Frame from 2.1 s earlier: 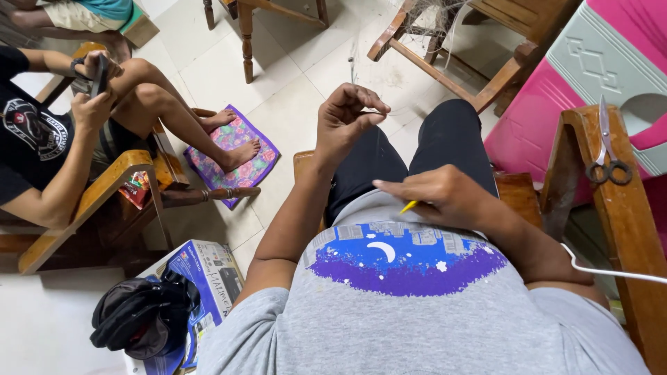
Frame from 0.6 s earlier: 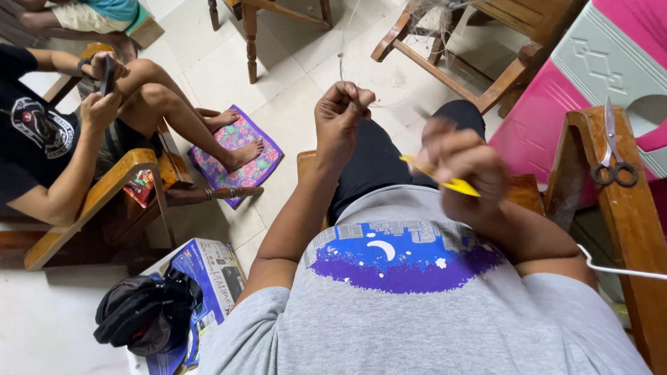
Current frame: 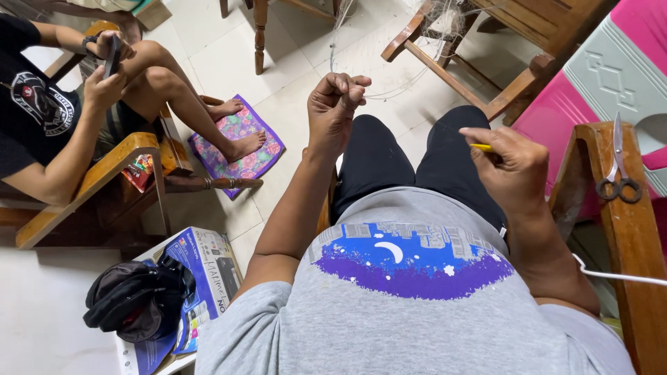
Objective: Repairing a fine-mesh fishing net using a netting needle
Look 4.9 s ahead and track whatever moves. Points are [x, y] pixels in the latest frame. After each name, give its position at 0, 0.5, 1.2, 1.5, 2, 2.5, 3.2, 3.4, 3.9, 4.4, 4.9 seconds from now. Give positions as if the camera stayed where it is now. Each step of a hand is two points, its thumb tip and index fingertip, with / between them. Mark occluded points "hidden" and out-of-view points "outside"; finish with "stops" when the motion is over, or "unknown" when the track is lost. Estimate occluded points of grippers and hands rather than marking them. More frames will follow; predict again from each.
yellow netting needle: [488, 149] [496, 144] [460, 132] [464, 45] [446, 47] [410, 78] [458, 157] [487, 196] [503, 197] [429, 89] [414, 100]
fine-mesh fishing net with edge line: [394, 57] [395, 56] [420, 50] [407, 50] [402, 51] [421, 41] [409, 52] [407, 51] [431, 61] [428, 57] [427, 57]
left hand: [359, 90]/[346, 94] [349, 95]/[331, 93] [381, 83]/[380, 83] [374, 83]/[376, 86] [371, 82]/[376, 84] [386, 91]/[380, 85] [367, 76]/[372, 69] [365, 75]/[368, 68] [398, 111]/[402, 106] [391, 102]/[391, 105] [388, 99]/[390, 102]
right hand: [474, 137]/[464, 130] [479, 137]/[470, 135] [428, 128]/[422, 109] [420, 46]/[417, 37] [412, 52]/[419, 43] [374, 97]/[368, 87] [435, 158]/[435, 119] [455, 192]/[444, 175] [463, 188]/[448, 172] [433, 86]/[421, 79] [415, 94]/[411, 90]

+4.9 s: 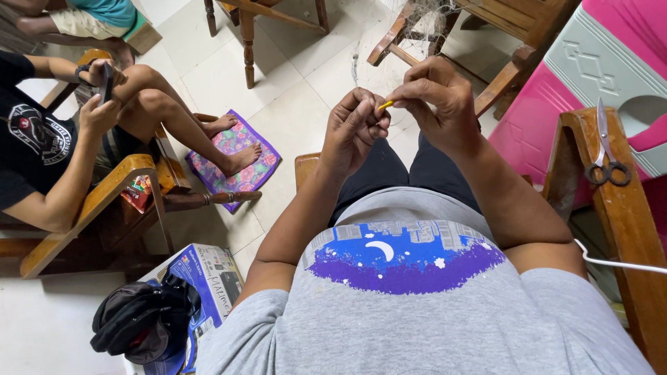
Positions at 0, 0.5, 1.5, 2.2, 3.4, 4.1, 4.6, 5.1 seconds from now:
yellow netting needle: [392, 103] [402, 112] [489, 163] [524, 127] [517, 103] [517, 93] [449, 103] [445, 107]
fine-mesh fishing net with edge line: [401, 60] [412, 56] [393, 62] [411, 53] [439, 56] [425, 55] [424, 63] [420, 67]
left hand: [368, 104]/[370, 107] [379, 98]/[388, 100] [355, 94]/[357, 96] [375, 92]/[374, 93] [344, 88]/[351, 83] [350, 95]/[356, 95] [361, 100]/[367, 101] [356, 97]/[362, 101]
right hand: [392, 97]/[389, 94] [377, 126]/[373, 120] [492, 164]/[482, 153] [491, 111]/[482, 115] [515, 75]/[512, 101] [541, 64]/[520, 41] [417, 88]/[420, 88] [411, 93]/[414, 94]

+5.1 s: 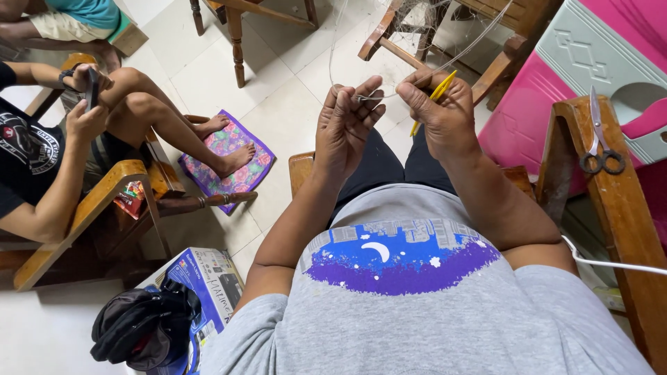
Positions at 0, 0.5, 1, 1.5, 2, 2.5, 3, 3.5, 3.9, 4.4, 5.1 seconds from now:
yellow netting needle: [435, 100] [425, 104] [420, 106] [419, 109] [417, 111] [415, 112] [447, 92] [442, 95] [437, 95] [439, 92] [434, 89]
fine-mesh fishing net with edge line: [409, 60] [408, 58] [407, 56] [408, 56] [403, 55] [402, 53] [402, 53] [398, 53] [403, 51] [399, 55] [393, 51]
left hand: [344, 93]/[351, 97] [339, 95]/[343, 88] [374, 96]/[378, 86] [365, 100]/[369, 103] [372, 102]/[378, 94] [356, 102]/[356, 103] [357, 91]/[358, 96] [348, 89]/[346, 88] [354, 92]/[361, 99] [350, 92]/[352, 74] [340, 82]/[346, 88]
right hand: [400, 87]/[403, 88] [387, 90]/[388, 92] [380, 96]/[382, 95] [379, 100]/[384, 100] [378, 100]/[382, 101] [381, 104]/[381, 99] [430, 65]/[423, 70] [420, 71]/[414, 79] [409, 73]/[402, 75] [413, 71]/[409, 71] [394, 82]/[392, 73]

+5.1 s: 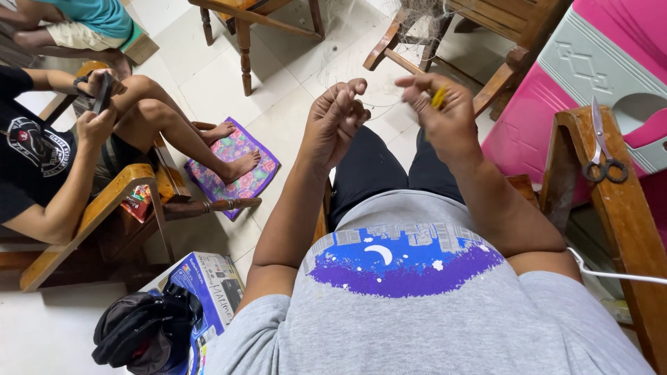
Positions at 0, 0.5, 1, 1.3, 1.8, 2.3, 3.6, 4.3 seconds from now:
yellow netting needle: [438, 99] [385, 185] [416, 129] [395, 108] [401, 99] [420, 119] [385, 80] [441, 146]
fine-mesh fishing net with edge line: [398, 63] [399, 50] [393, 57] [395, 61] [396, 59] [395, 60] [392, 49] [394, 55]
left hand: [347, 91]/[352, 97] [367, 99]/[362, 92] [363, 93]/[354, 95] [374, 96]/[364, 98] [376, 95]/[366, 93] [360, 98]/[349, 99] [362, 106]/[354, 107] [369, 104]/[359, 107]
right hand: [399, 91]/[397, 84] [361, 180]/[354, 181] [418, 134]/[412, 103] [401, 112]/[385, 85] [405, 100]/[397, 91] [415, 92]/[415, 89] [382, 82]/[384, 73] [421, 149]/[426, 151]

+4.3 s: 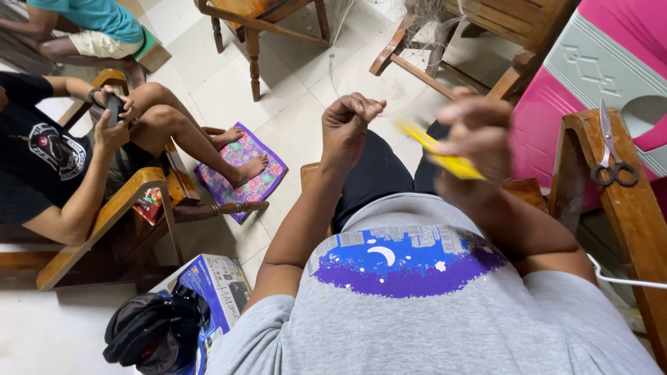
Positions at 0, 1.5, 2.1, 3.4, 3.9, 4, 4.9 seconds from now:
yellow netting needle: [442, 152] [395, 109] [383, 127] [451, 128] [400, 194] [398, 179] [414, 69]
fine-mesh fishing net with edge line: [398, 63] [397, 72] [402, 69] [383, 74] [399, 74] [399, 72] [379, 64]
left hand: [374, 110]/[364, 113] [362, 124]/[360, 118] [373, 122]/[374, 116] [339, 114]/[329, 114] [388, 122]/[381, 121] [378, 114]/[376, 114] [356, 102]/[358, 105]
right hand: [422, 155]/[427, 157] [387, 108]/[388, 103] [375, 129]/[379, 114] [434, 126]/[430, 125] [374, 192]/[374, 194] [368, 179]/[368, 180] [383, 78]/[387, 63]

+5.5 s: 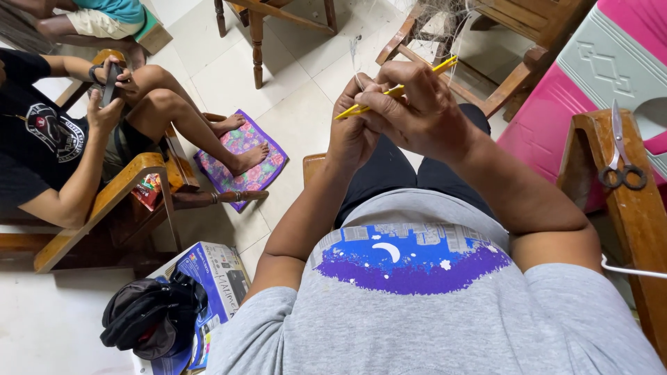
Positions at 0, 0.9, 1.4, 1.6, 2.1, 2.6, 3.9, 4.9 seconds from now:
yellow netting needle: [396, 90] [457, 151] [448, 178] [413, 172] [402, 104] [398, 117] [492, 107] [445, 164]
fine-mesh fishing net with edge line: [412, 47] [400, 59] [416, 65] [416, 62] [413, 59] [415, 56] [398, 54] [378, 26]
left hand: [381, 99]/[372, 99] [358, 87]/[360, 84] [390, 116]/[390, 113] [393, 117]/[382, 113] [383, 113]/[374, 109] [395, 117]/[388, 110] [341, 98]/[331, 100] [269, 27]/[279, 10]
right hand: [362, 111]/[361, 93] [436, 147]/[426, 140] [416, 171]/[406, 167] [399, 175]/[381, 158] [404, 101]/[401, 100] [395, 118]/[400, 98] [465, 93]/[458, 93] [415, 164]/[394, 153]

